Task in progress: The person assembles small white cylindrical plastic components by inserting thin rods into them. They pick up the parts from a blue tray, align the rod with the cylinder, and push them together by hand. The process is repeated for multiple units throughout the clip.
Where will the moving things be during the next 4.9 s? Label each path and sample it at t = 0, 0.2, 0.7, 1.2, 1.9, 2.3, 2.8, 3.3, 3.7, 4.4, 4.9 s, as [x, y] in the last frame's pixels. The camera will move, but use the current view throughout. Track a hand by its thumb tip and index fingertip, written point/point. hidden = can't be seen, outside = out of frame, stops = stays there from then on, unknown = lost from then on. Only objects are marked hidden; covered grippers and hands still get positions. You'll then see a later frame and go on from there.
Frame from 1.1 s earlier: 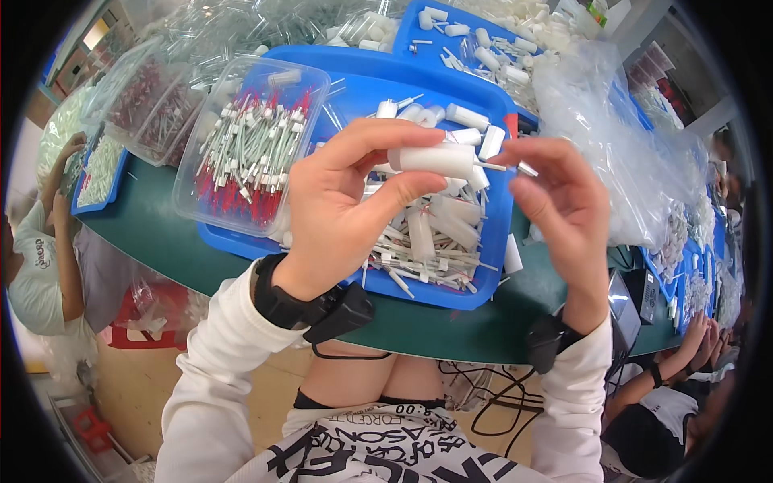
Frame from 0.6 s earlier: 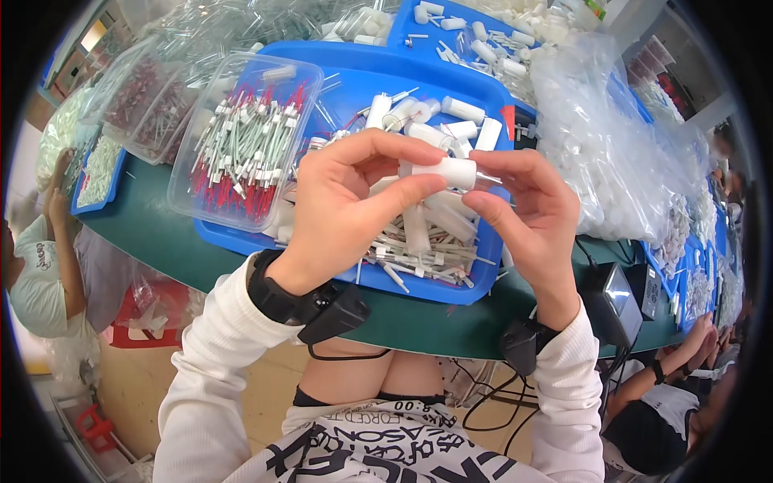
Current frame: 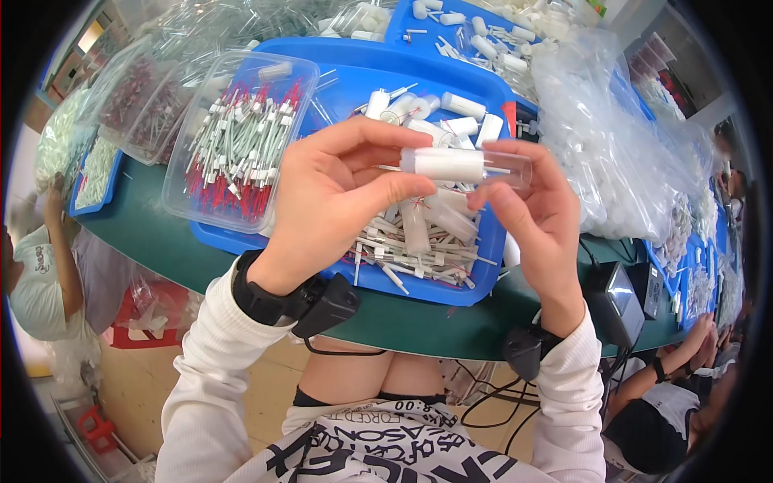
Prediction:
white cylinder with cap and red-tipped rod: [444, 164] [453, 180] [471, 191] [472, 203] [466, 202] [474, 199] [485, 207] [489, 199] [490, 206] [476, 215] [530, 202]
clear plastic tube sleeve: [506, 169] [493, 186] [480, 194] [478, 206] [470, 205] [478, 200] [489, 208] [493, 200] [494, 208] [480, 216] [530, 202]
left hand: [423, 188]/[428, 145] [414, 192]/[427, 153] [419, 192]/[440, 165] [423, 203]/[442, 175] [432, 213]/[437, 177] [436, 210]/[446, 167] [434, 220]/[448, 187] [434, 209]/[450, 166] [435, 215]/[457, 185] [435, 224]/[440, 194] [436, 180]/[447, 153]
right hand: [484, 192]/[489, 154] [483, 205]/[481, 172] [472, 209]/[481, 169] [467, 214]/[476, 176] [493, 213]/[479, 188] [466, 218]/[470, 179] [469, 219]/[487, 184] [471, 214]/[493, 176] [473, 221]/[487, 184] [462, 228]/[475, 201] [513, 207]/[503, 181]

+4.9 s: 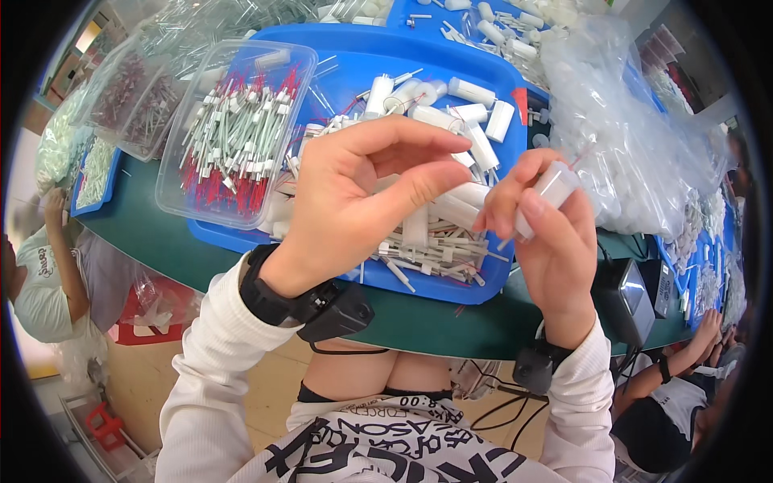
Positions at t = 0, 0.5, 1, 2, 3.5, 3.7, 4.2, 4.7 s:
white cylinder with cap and red-tipped rod: [547, 196] [537, 219] [490, 217] [494, 224] [524, 199] [536, 208] [503, 239] [480, 251]
clear plastic tube sleeve: [547, 196] [537, 219] [494, 221] [500, 228] [527, 208] [536, 214] [503, 248] [480, 256]
left hand: [444, 170]/[457, 141] [433, 157]/[451, 153] [461, 243]/[484, 176] [458, 237]/[463, 190] [398, 132]/[432, 145] [385, 122]/[422, 138] [461, 262]/[484, 185] [466, 292]/[488, 225]
right hand: [529, 201]/[517, 172] [558, 178]/[516, 185] [607, 242]/[516, 125] [563, 173]/[525, 196] [533, 190]/[510, 212] [558, 193]/[522, 211] [506, 273]/[469, 210] [514, 228]/[435, 238]

